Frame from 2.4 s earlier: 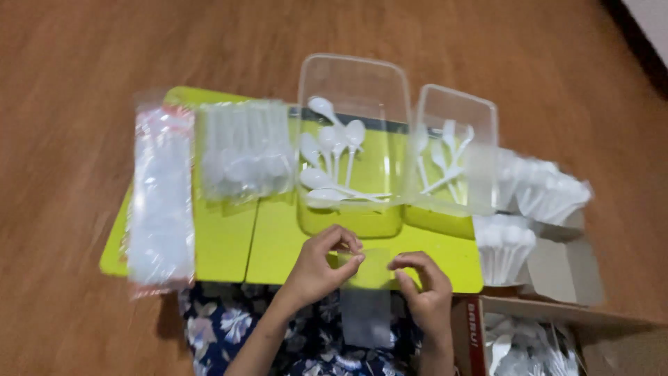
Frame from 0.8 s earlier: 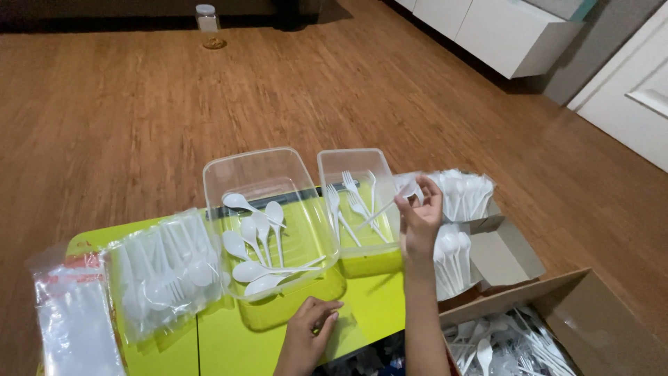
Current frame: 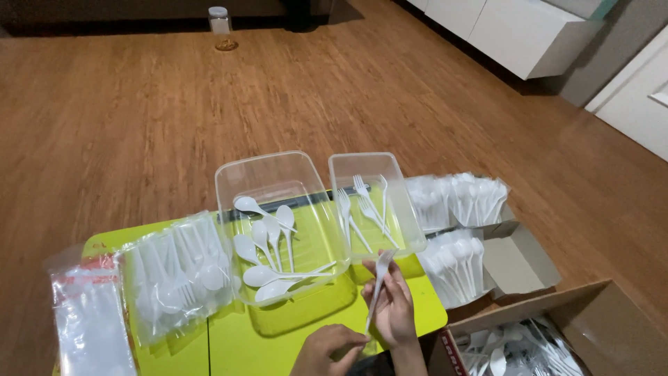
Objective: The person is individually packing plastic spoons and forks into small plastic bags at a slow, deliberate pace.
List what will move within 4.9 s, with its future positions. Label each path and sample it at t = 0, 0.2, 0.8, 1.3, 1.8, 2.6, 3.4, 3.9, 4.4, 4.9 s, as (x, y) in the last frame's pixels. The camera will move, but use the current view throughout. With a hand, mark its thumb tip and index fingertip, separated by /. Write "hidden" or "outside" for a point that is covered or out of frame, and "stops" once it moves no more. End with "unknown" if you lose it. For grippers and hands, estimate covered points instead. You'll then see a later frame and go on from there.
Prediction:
small clear plastic bag: (367, 353) (364, 352) (367, 348) (357, 349) (351, 349) (344, 355) (346, 356) (348, 355) (350, 358) (354, 360)
white plastic fork: (378, 286) (379, 285) (380, 289) (364, 325) (355, 331) (347, 344) (350, 347) (353, 353) (354, 355) (357, 362)
white plastic spoon: (280, 276) (280, 276) (280, 276) (280, 276) (280, 276) (271, 273) (342, 224) (385, 283) (364, 296) (355, 298)
left hand: (357, 353)/(364, 344) (360, 350)/(361, 344) (360, 344)/(355, 338) (351, 332)/(348, 328) (348, 331)/(346, 326) (336, 327)/(337, 323) (336, 331)/(337, 325) (344, 338)/(341, 335) (345, 340)/(340, 333) (348, 344)/(343, 332)
right hand: (388, 276)/(382, 254) (392, 274)/(390, 257) (392, 280)/(394, 261) (361, 309)/(358, 303) (355, 312)/(360, 311) (284, 273)/(285, 244) (331, 238)/(337, 226) (377, 285)/(380, 280) (352, 309)/(360, 294) (360, 302)/(379, 262)

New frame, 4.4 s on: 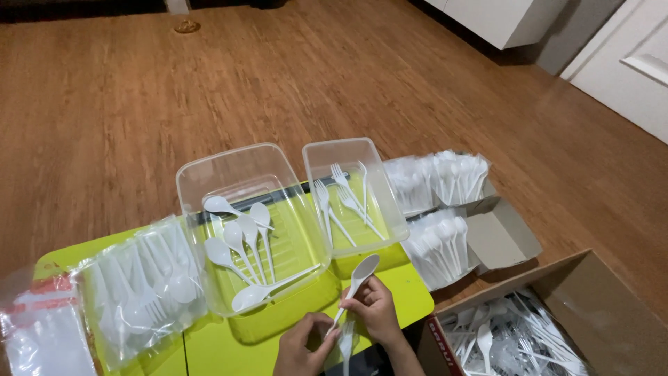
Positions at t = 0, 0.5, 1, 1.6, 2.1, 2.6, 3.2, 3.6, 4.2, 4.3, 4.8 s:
small clear plastic bag: (342, 353) (347, 355) (339, 356) (341, 352) (336, 360) (304, 362) (289, 364) (278, 351) (261, 356) (256, 359) (105, 368)
white plastic fork: (347, 350) (350, 356) (347, 354) (349, 353) (346, 359) (311, 358) (306, 354) (282, 341) (261, 342) (257, 344) (107, 359)
white plastic spoon: (353, 289) (343, 294) (328, 326) (338, 353) (333, 362) (301, 370) (292, 373) (275, 363) (260, 366) (255, 369) outside
left hand: (337, 336)/(330, 329) (340, 340)/(334, 328) (335, 333)/(316, 291) (327, 323)/(323, 326) (323, 334)/(327, 341) (263, 346)/(269, 341) (246, 370)/(258, 368) (220, 373)/(236, 363) outside/(206, 358) outside/(199, 359) outside
right hand: (341, 304)/(348, 288) (349, 296)/(365, 254) (335, 321)/(330, 287) (334, 320)/(335, 301) (339, 330)/(336, 298) (328, 366)/(305, 330) (326, 367)/(305, 338) (328, 348)/(322, 331) (320, 341)/(311, 299) (316, 341)/(309, 301) (310, 345)/(305, 299)

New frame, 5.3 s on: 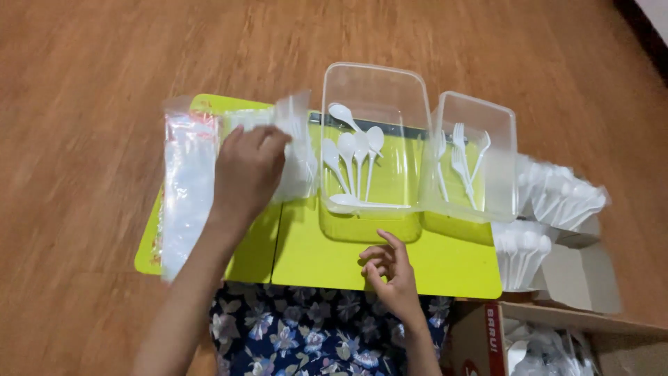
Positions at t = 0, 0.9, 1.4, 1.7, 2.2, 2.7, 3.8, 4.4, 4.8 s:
small clear plastic bag: (293, 141) (296, 154) hidden hidden hidden hidden hidden hidden hidden
small clear plastic bag: hidden hidden hidden hidden hidden hidden (201, 276) (342, 280) (405, 276)
left hand: (278, 150)/(286, 139) (287, 228)/(287, 196) (220, 307)/(207, 294) (214, 296)/(203, 289) (217, 293)/(206, 283) (207, 291)/(200, 284) (201, 309)/(199, 298) (344, 250)/(337, 229) (384, 239)/(377, 205)
right hand: (368, 268)/(379, 234) (348, 271)/(344, 244) (239, 295)/(231, 268) (220, 283)/(215, 268) (221, 282)/(205, 265) (218, 282)/(206, 266) (215, 281)/(205, 257) (345, 292)/(344, 270) (457, 291)/(470, 284)

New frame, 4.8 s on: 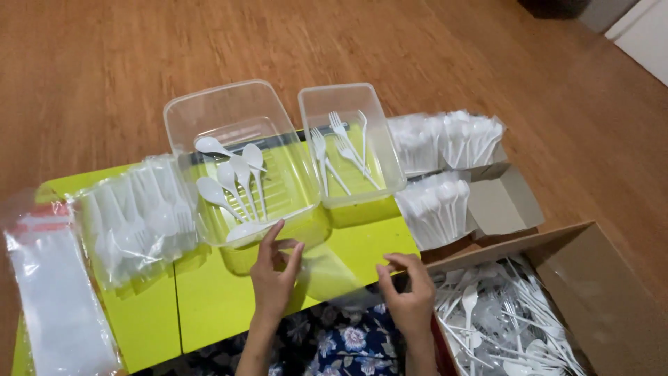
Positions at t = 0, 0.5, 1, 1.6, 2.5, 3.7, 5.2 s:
small clear plastic bag: (332, 277) (305, 282) (316, 271) (332, 278) (337, 280) (337, 282) (335, 286)
white plastic fork: (354, 160) (354, 160) (338, 149) (349, 135) (368, 218) (373, 223) (362, 225)
left hand: (301, 251)/(280, 222) (285, 247)/(279, 218) (304, 259)/(266, 231) (328, 262)/(328, 260) (326, 266)/(327, 259) (326, 268)/(327, 265) (327, 272)/(330, 269)
right hand: (380, 271)/(388, 259) (348, 187)/(346, 177) (344, 161)/(353, 147) (353, 146)/(355, 143) (350, 236)/(351, 221) (354, 239)/(354, 230) (339, 245)/(339, 229)

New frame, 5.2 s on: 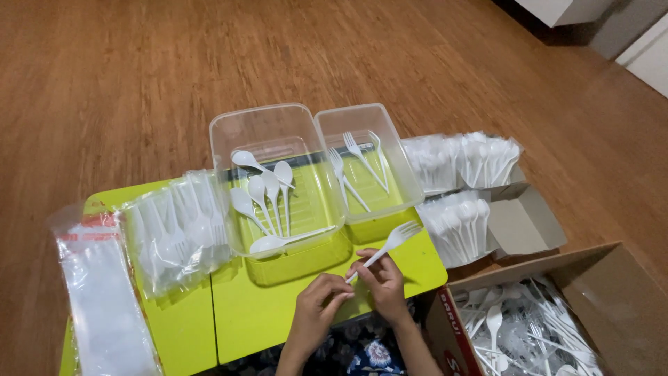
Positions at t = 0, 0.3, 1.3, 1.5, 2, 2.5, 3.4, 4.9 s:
small clear plastic bag: (356, 312) (353, 313) (345, 306) (343, 307) (343, 307) (342, 306) (345, 318) (350, 323)
white plastic fork: (383, 251) (367, 254) (350, 291) (348, 291) (348, 290) (347, 293) (354, 311) (359, 309)
white plastic spoon: (261, 201) (261, 201) (261, 201) (261, 201) (255, 190) (275, 171) (378, 241) (359, 253)
left hand: (348, 298)/(351, 294) (345, 291)/(346, 289) (338, 289)/(338, 285) (338, 288)/(336, 282) (337, 289)/(337, 285) (336, 289)/(336, 286) (346, 298)/(347, 296) (347, 298)/(344, 295)
right hand: (360, 270)/(359, 253) (355, 279)/(349, 263) (279, 214)/(273, 187) (275, 225)/(256, 208) (272, 214)/(271, 209) (280, 190)/(280, 163) (377, 249)/(373, 239) (359, 269)/(373, 233)

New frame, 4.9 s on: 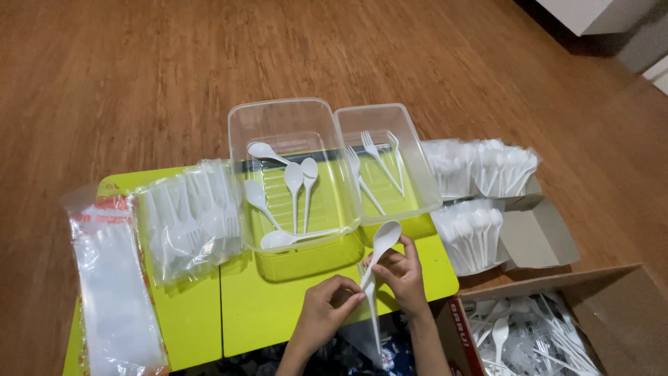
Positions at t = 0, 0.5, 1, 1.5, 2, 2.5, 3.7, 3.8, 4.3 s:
small clear plastic bag: (363, 325) (357, 329) (354, 326) (356, 339) (337, 333) (278, 367) (191, 235) stops
white plastic fork: (373, 311) (370, 315) (368, 308) (361, 324) (347, 332) (288, 354) hidden hidden hidden
white plastic spoon: (376, 255) (374, 266) (346, 307) (344, 330) (330, 340) outside hidden hidden hidden
left hand: (361, 299)/(358, 296) (362, 304)/(359, 282) (357, 293)/(354, 257) (353, 289)/(349, 293) (337, 296)/(338, 287) (257, 332)/(267, 330) (188, 283)/(185, 272) (182, 304)/(181, 295) outside
right hand: (374, 271)/(390, 235) (385, 257)/(393, 234) (361, 282)/(358, 263) (359, 289)/(359, 287) (343, 299)/(344, 292) (291, 307)/(286, 275) (245, 339)/(237, 320) (239, 343)/(231, 325) outside

